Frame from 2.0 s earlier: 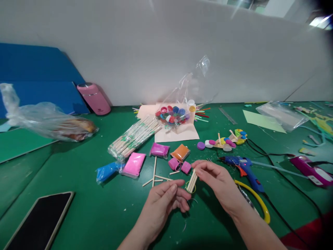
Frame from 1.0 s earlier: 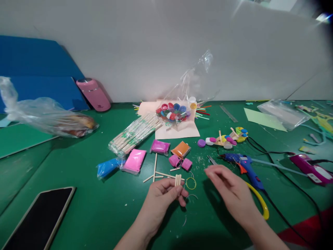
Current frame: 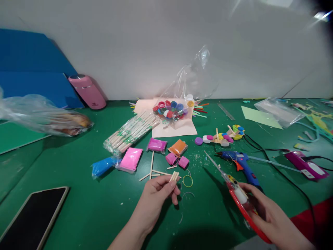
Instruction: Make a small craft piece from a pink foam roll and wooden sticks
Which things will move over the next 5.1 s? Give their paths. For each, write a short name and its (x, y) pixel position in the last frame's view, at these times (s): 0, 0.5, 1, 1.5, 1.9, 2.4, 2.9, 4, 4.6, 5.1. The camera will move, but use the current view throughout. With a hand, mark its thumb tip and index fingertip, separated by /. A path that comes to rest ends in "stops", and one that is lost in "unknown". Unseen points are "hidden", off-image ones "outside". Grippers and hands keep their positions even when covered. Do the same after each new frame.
bundle of short wooden sticks: (174, 178) (174, 182) (176, 185) (176, 186) (176, 186) (177, 186) (177, 186) (179, 189) stops
scissors with red and yellow handles: (238, 194) (212, 205) (213, 205) (212, 205) (212, 205) (213, 206) (213, 206) (215, 210) (214, 209) (216, 213)
left hand: (174, 178)/(178, 183) (175, 182)/(177, 190) (176, 186)/(178, 193) (177, 187)/(180, 195) (177, 187)/(179, 195) (177, 188)/(178, 195) (177, 188)/(179, 195) (179, 190)/(182, 197) (178, 189)/(178, 199) (180, 190)/(178, 205)
right hand: (240, 205)/(231, 185) (218, 228)/(206, 185) (214, 232)/(204, 188) (214, 232)/(206, 186) (213, 233)/(207, 186) (212, 232)/(204, 187) (214, 232)/(204, 187) (212, 230)/(204, 199) (211, 224)/(203, 195) (214, 230)/(204, 209)

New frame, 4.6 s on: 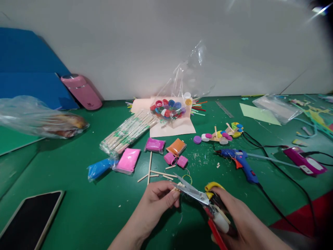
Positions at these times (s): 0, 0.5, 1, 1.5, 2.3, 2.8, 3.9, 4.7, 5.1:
scissors with red and yellow handles: (213, 210) (215, 214) (216, 216) (218, 209) (216, 211) (216, 210) (215, 209) (216, 211) (216, 212)
right hand: (211, 224)/(202, 195) (214, 230)/(203, 209) (210, 222)/(208, 215) (212, 227)/(212, 207) (211, 229)/(212, 210) (212, 228)/(212, 208) (211, 226)/(210, 207) (210, 229)/(210, 210) (209, 227)/(210, 213)

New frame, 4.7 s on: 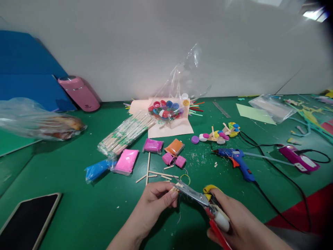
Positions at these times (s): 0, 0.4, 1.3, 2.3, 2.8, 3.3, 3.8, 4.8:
right hand: (208, 227)/(207, 209) (207, 225)/(208, 211) (206, 222)/(204, 208) (206, 230)/(206, 214) (206, 228)/(205, 211) (204, 222)/(206, 210) (203, 219)/(205, 209) (206, 216)/(208, 212)

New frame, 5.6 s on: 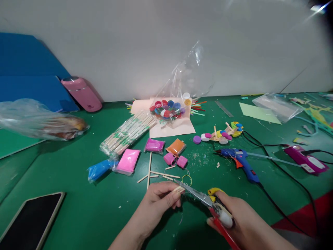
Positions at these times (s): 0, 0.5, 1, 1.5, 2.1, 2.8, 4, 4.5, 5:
bundle of short wooden sticks: (178, 191) (171, 179) (173, 180) (173, 183) (174, 179) (174, 180) (173, 179) (171, 178) (171, 179)
scissors with red and yellow handles: (217, 208) (234, 191) stops
left hand: (177, 189)/(179, 201) (170, 178)/(176, 179) (173, 180)/(176, 180) (170, 177)/(177, 178) (171, 179)/(175, 184) (173, 179)/(177, 184) (173, 183)/(177, 186) (170, 179)/(174, 182) (169, 180)/(174, 182)
right hand: (209, 216)/(214, 211) (234, 197)/(235, 180) (171, 192)/(170, 168) (172, 193)/(170, 170) (173, 192)/(173, 167) (172, 193)/(171, 168) (171, 190)/(173, 162) (171, 190)/(170, 164) (173, 187)/(169, 165)

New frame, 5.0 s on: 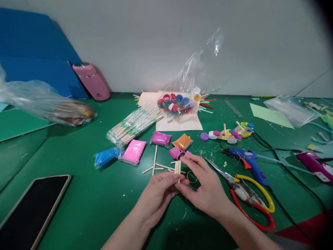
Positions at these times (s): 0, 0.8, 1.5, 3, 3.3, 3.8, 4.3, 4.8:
bundle of short wooden sticks: (177, 172) (179, 172) (177, 171) (180, 173) (178, 171) (181, 175) (182, 179) (183, 180)
scissors with red and yellow handles: (241, 190) (241, 190) (241, 190) (241, 190) (240, 190) (238, 197) (222, 197) (221, 197)
left hand: (176, 173)/(181, 176) (179, 175)/(183, 178) (177, 172)/(182, 176) (181, 173)/(184, 179) (179, 172)/(181, 177) (181, 174)/(185, 181) (184, 180)/(188, 187) (185, 182)/(188, 189)
right hand: (179, 181)/(176, 158) (180, 182)/(177, 160) (189, 169)/(182, 160) (226, 182)/(221, 174) (254, 204)/(245, 182) (239, 206)/(230, 180) (223, 218)/(215, 183) (221, 221)/(213, 179)

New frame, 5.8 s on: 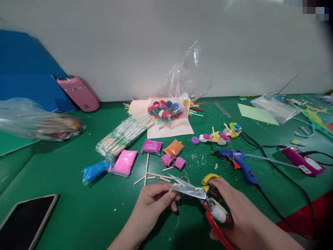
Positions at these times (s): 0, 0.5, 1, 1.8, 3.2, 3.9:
bundle of short wooden sticks: (174, 189) (174, 188) (174, 188) (175, 193) (176, 195) (176, 198)
scissors with red and yellow handles: (211, 201) (211, 201) (211, 201) (214, 208) (215, 211) (214, 214)
left hand: (174, 191)/(178, 196) (174, 190)/(177, 196) (173, 191)/(177, 196) (173, 196)/(177, 201) (176, 197)/(175, 209) (175, 199)/(176, 211)
right hand: (213, 223)/(203, 185) (213, 226)/(203, 185) (212, 225)/(203, 186) (209, 217)/(208, 209) (213, 221)/(213, 212) (212, 223)/(212, 211)

